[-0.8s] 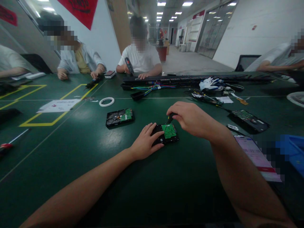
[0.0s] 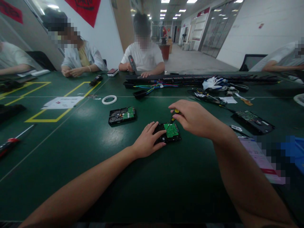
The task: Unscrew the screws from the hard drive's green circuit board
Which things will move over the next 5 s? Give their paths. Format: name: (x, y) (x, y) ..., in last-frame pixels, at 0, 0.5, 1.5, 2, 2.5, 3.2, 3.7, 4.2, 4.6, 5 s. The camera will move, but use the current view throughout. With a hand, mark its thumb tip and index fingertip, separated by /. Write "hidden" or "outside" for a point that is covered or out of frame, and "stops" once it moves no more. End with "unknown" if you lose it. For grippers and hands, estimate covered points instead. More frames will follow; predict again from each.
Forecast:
right hand: (175, 115)/(168, 110) (174, 115)/(169, 116) (172, 114)/(173, 113) (172, 114)/(170, 112) (171, 113)/(170, 116) (176, 114)/(169, 112) (172, 116)/(169, 116) stops

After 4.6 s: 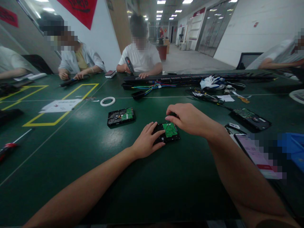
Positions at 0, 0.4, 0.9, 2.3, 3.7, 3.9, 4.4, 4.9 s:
right hand: (169, 116)/(167, 117) (169, 116)/(166, 115) (168, 113)/(170, 111) (169, 116)/(169, 114) (170, 121)/(167, 119) (169, 118)/(171, 115) (170, 119)/(173, 116) (175, 121)/(170, 120)

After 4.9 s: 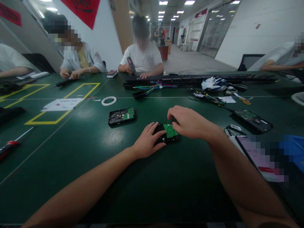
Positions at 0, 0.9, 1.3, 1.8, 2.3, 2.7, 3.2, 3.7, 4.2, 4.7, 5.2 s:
left hand: (164, 144)/(166, 132) (164, 144)/(166, 132) (164, 144)/(166, 131) (164, 145)/(166, 132) (164, 145)/(166, 132) (164, 144)/(164, 129) (164, 143)/(163, 126) (164, 144)/(163, 126) (164, 141)/(160, 125) (163, 140)/(163, 132) (164, 143)/(164, 131)
right hand: (176, 122)/(171, 121) (169, 116)/(173, 114) (173, 122)/(169, 120) (172, 122)/(171, 119) (172, 120)/(172, 120) (170, 118)/(173, 116) (173, 119)/(170, 117) (175, 120)/(171, 118) (170, 118)/(171, 116) (171, 117)/(170, 114) (168, 115)/(172, 113)

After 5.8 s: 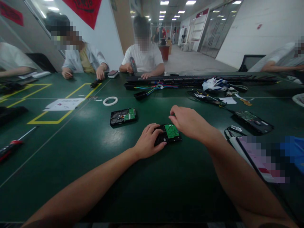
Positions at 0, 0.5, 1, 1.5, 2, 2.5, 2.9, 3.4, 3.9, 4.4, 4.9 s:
right hand: (172, 116)/(172, 114) (172, 117)/(176, 116) (172, 117)/(177, 115) (174, 121)/(172, 117) (171, 120)/(170, 118) (177, 122)/(171, 121) (172, 119)/(176, 117) (174, 120)/(175, 117) (177, 121)/(173, 120) (179, 121)/(175, 119) (171, 118)/(174, 117)

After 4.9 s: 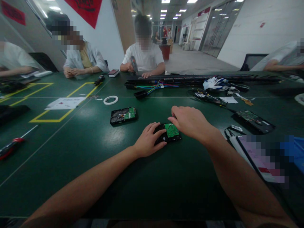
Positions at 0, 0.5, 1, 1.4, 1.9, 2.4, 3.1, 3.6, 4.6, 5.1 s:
right hand: (171, 118)/(174, 116) (174, 121)/(170, 118) (173, 121)/(171, 119) (173, 119)/(172, 118) (171, 119)/(173, 117) (174, 123)/(169, 122) (173, 123)/(172, 119) (177, 122)/(172, 122) (174, 120)/(169, 121) (171, 118)/(171, 116)

